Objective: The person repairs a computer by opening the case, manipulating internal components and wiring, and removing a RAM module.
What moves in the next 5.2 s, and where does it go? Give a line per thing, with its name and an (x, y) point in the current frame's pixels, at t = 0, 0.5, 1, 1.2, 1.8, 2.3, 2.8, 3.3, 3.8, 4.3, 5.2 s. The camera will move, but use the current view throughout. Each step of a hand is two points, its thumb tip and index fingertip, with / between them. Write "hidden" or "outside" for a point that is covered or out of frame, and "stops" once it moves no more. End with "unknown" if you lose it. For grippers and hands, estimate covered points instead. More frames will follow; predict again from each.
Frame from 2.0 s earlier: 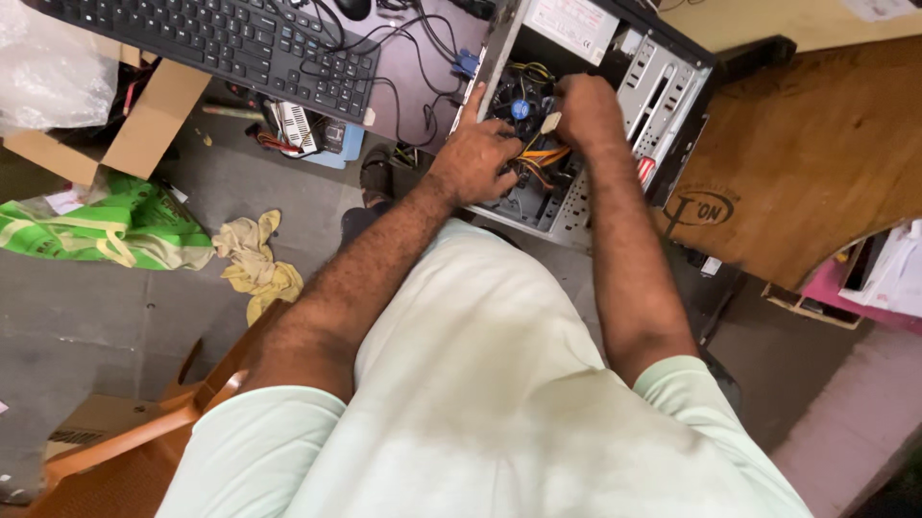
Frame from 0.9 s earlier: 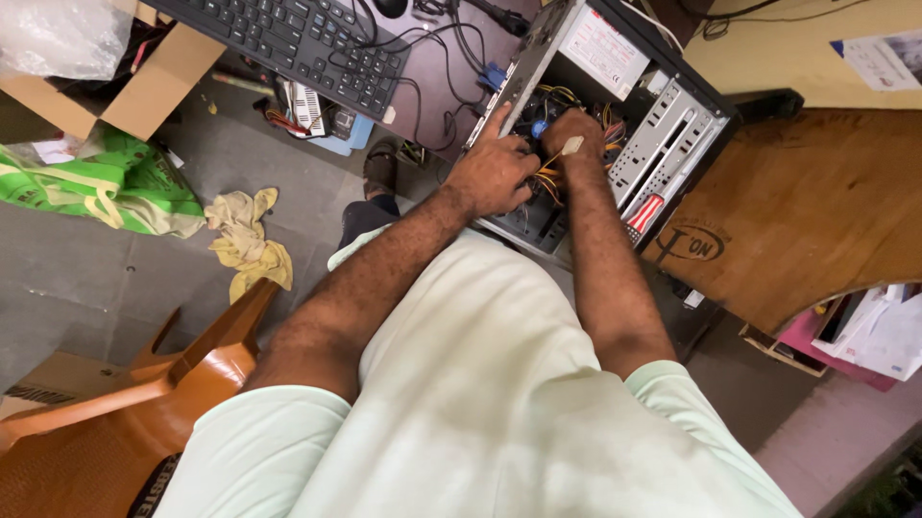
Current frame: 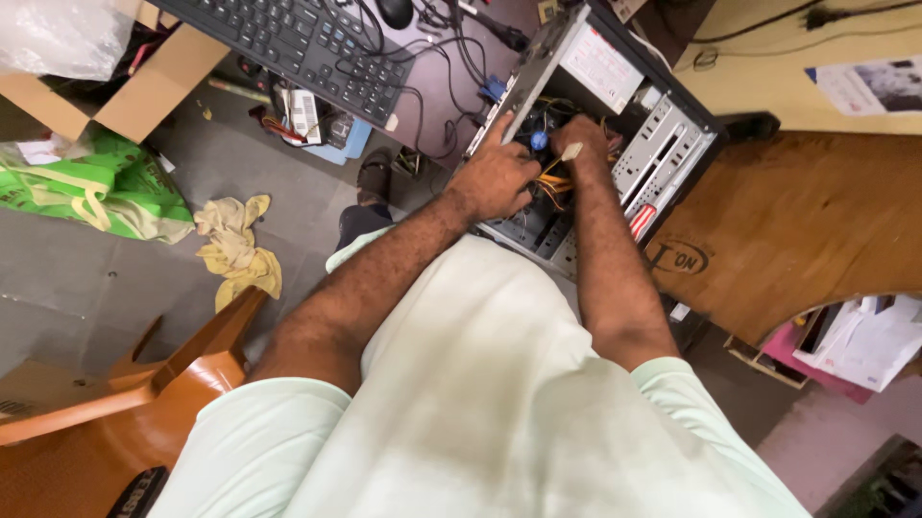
green RAM module: hidden hidden (637, 166) (664, 207) (638, 288) (631, 291) (640, 294) (650, 280) (642, 285) (626, 297) (635, 308)
bundle of orange and yellow power wires: (553, 183) (548, 182) (562, 179) (572, 182) (572, 175) (570, 174) (570, 174) (572, 173) stops
left hand: (526, 197)/(527, 179) (524, 194)/(529, 174) (529, 191)/(532, 173) (531, 191)/(532, 173) (531, 186)/(534, 162) (529, 184)/(533, 159) (526, 182)/(531, 157) (526, 181)/(532, 156) (527, 171)/(535, 154) (528, 155)/(536, 144) (522, 151)/(531, 138)
right hand: (560, 134)/(571, 136) (580, 129)/(582, 127) (657, 166)/(683, 150) (704, 213)/(723, 201) (657, 315)/(672, 331) (664, 312)/(675, 326) (672, 321)/(683, 332) (670, 309)/(682, 330) (675, 304)/(692, 301) (659, 284)/(679, 270) (661, 283)/(675, 266)

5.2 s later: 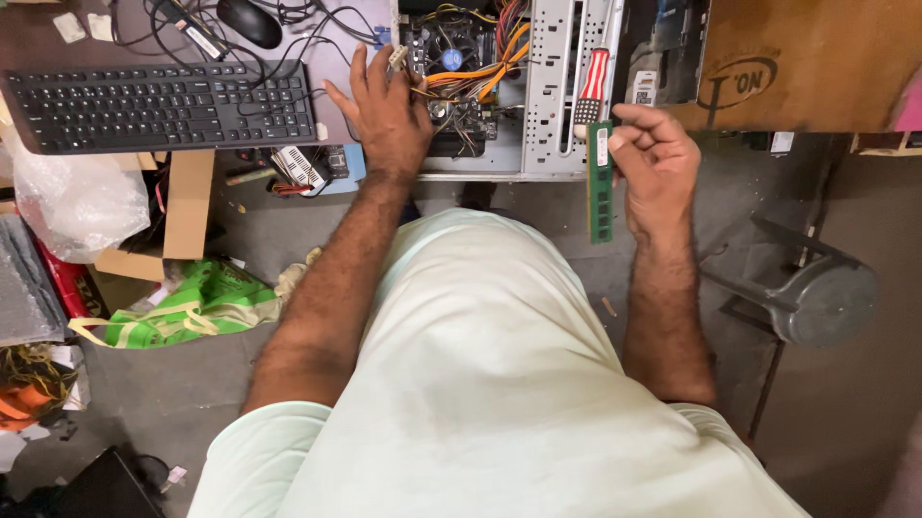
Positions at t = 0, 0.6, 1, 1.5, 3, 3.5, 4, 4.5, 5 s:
green RAM module: (601, 181) (588, 176) (576, 159) (572, 59) (534, 97) (536, 177) (546, 159) (572, 73) (567, 83)
bundle of orange and yellow power wires: (477, 78) (474, 75) (473, 82) (479, 92) (469, 101) (474, 92) (480, 94) (486, 104) (515, 100)
left hand: (416, 98)/(411, 81) (413, 95)/(406, 78) (425, 105)/(417, 92) (447, 124)/(431, 121) (443, 131)/(429, 116) (436, 132)/(427, 113) (443, 128)/(432, 113) (454, 145)/(447, 121) (494, 183)/(497, 158)
right hand: (612, 138)/(618, 110) (594, 140)/(588, 120) (575, 139)/(579, 96) outside (507, 80)/(493, 31) (508, 173)/(485, 132) (541, 146)/(534, 114) (569, 80)/(570, 40) (567, 81)/(581, 38)

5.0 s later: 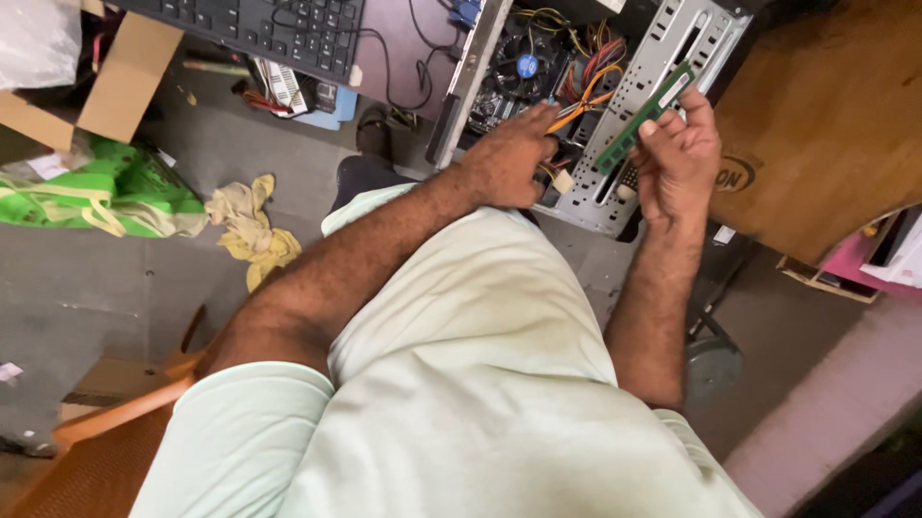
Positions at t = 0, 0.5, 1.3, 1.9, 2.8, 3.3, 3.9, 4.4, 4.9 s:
green RAM module: (644, 118) (648, 133) (555, 74) (553, 72) (554, 59) (554, 62) (559, 62) (561, 58) hidden
bundle of orange and yellow power wires: (576, 109) (574, 100) (563, 105) (565, 98) (564, 100) (564, 98) (565, 93) hidden hidden
left hand: (524, 182)/(536, 158) (539, 210)/(556, 162) (538, 164)/(546, 152) (536, 161)/(548, 147) (548, 149)/(553, 136) (552, 145)/(552, 134) (553, 141)/(555, 127) (560, 135)/(561, 119) (565, 134)/(558, 123)
right hand: (647, 117)/(673, 82) (653, 134)/(699, 85) (561, 57)/(579, 20) (580, 28)/(587, 16) (558, 39)/outside (562, 40)/outside (588, 11)/outside (594, 9)/outside (591, 3)/outside

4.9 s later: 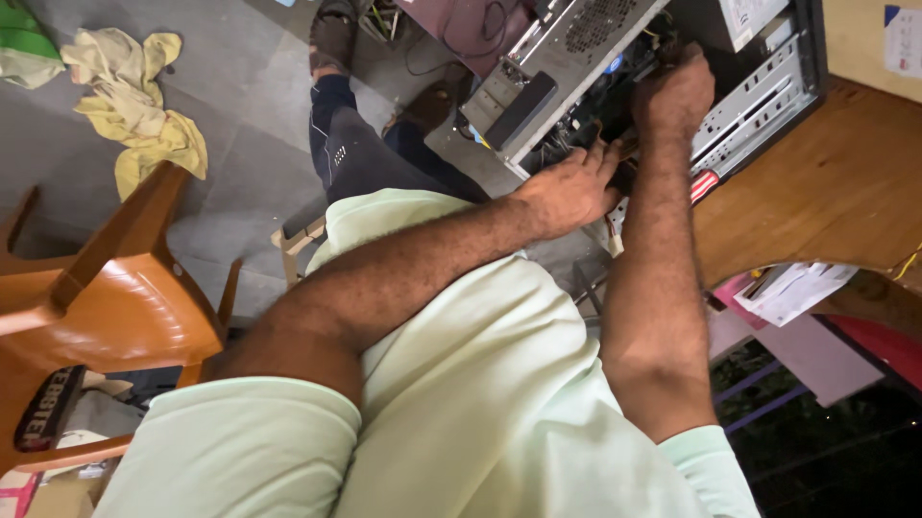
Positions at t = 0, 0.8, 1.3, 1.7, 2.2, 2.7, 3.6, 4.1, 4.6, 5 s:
right hand: (667, 66)/(670, 56) (653, 74)/(665, 41) (632, 88)/(655, 54) (653, 69)/(658, 52) (649, 74)/(665, 48) (651, 66)/(664, 43) (640, 69)/(652, 60) (629, 73)/(646, 60) (595, 103)/(655, 54) (599, 104)/(648, 66)

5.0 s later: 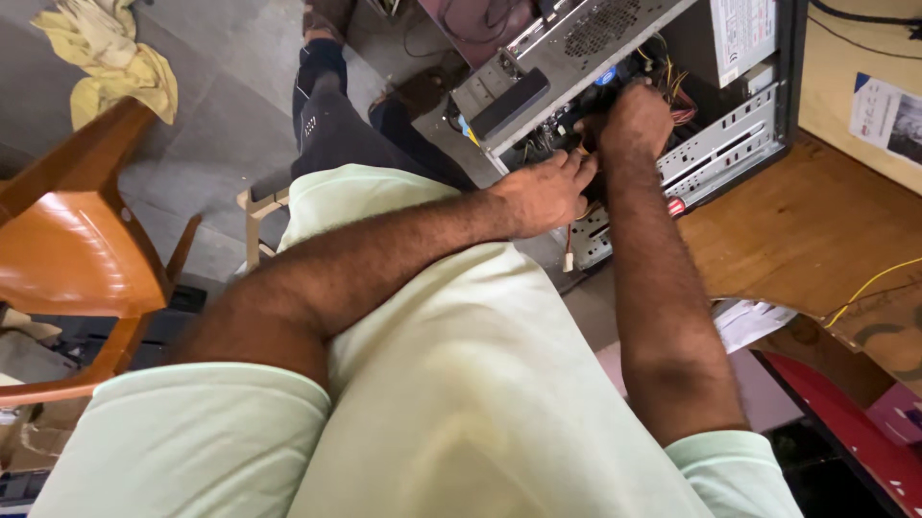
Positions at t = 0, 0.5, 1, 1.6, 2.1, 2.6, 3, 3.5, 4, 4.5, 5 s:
open computer case: (643, 86) (643, 86) (643, 86) (643, 86) (643, 86) (643, 86) (643, 86) (638, 120) (620, 97) (608, 105) (608, 104)
bundle of orange and yellow power wires: (588, 150) (582, 152) (575, 146) (593, 135) (611, 157) (604, 144) stops
left hand: (566, 207)/(563, 193) (564, 207)/(561, 192) (554, 208)/(554, 195) (536, 217)/(571, 198) (528, 226)/(560, 210) (530, 234)/(576, 196) (521, 229)/(585, 177) (524, 228)/(565, 193) outside outside outside
right hand: (584, 127)/(632, 99) (580, 127)/(634, 96) (570, 123)/(624, 96) (610, 147)/(642, 126) (553, 284)/(564, 278) (564, 287)/(570, 281) (629, 247)/(629, 238) (653, 217)/(627, 191) (668, 203)/(650, 177) (659, 200)/(638, 184) (656, 203)/(629, 188)

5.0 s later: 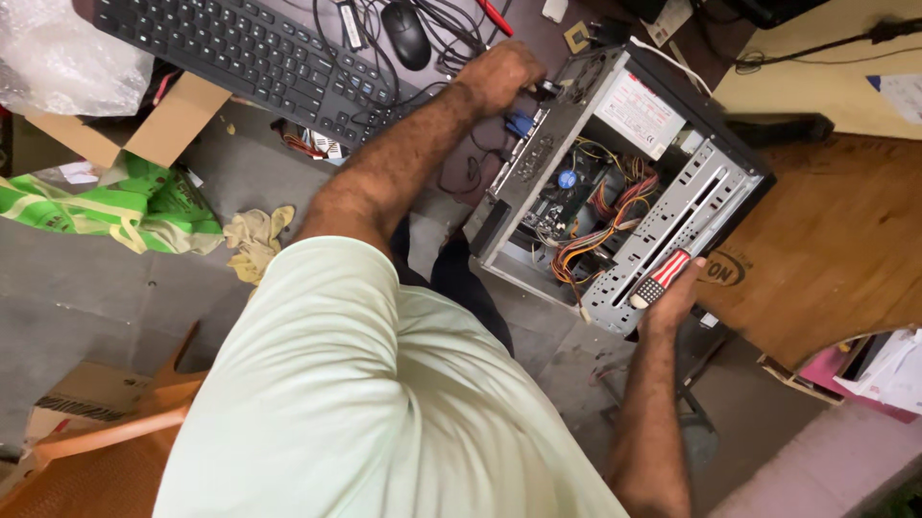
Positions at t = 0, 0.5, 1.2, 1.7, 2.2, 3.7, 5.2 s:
black power cord with plug: (545, 89) (553, 85) (583, 101) stops
left hand: (529, 82)/(531, 83) (534, 84)/(549, 78) (582, 191)/(571, 157) (586, 192)/(575, 169) (579, 188)/(564, 166) (568, 168)/(549, 145) (556, 169)/(540, 150)
right hand: (703, 263)/(674, 256) (703, 263)/(671, 258) (703, 260)/(671, 260) (722, 273)/(682, 261) (675, 306)/(652, 299) (678, 322)/(690, 300) (706, 256)/(688, 246)

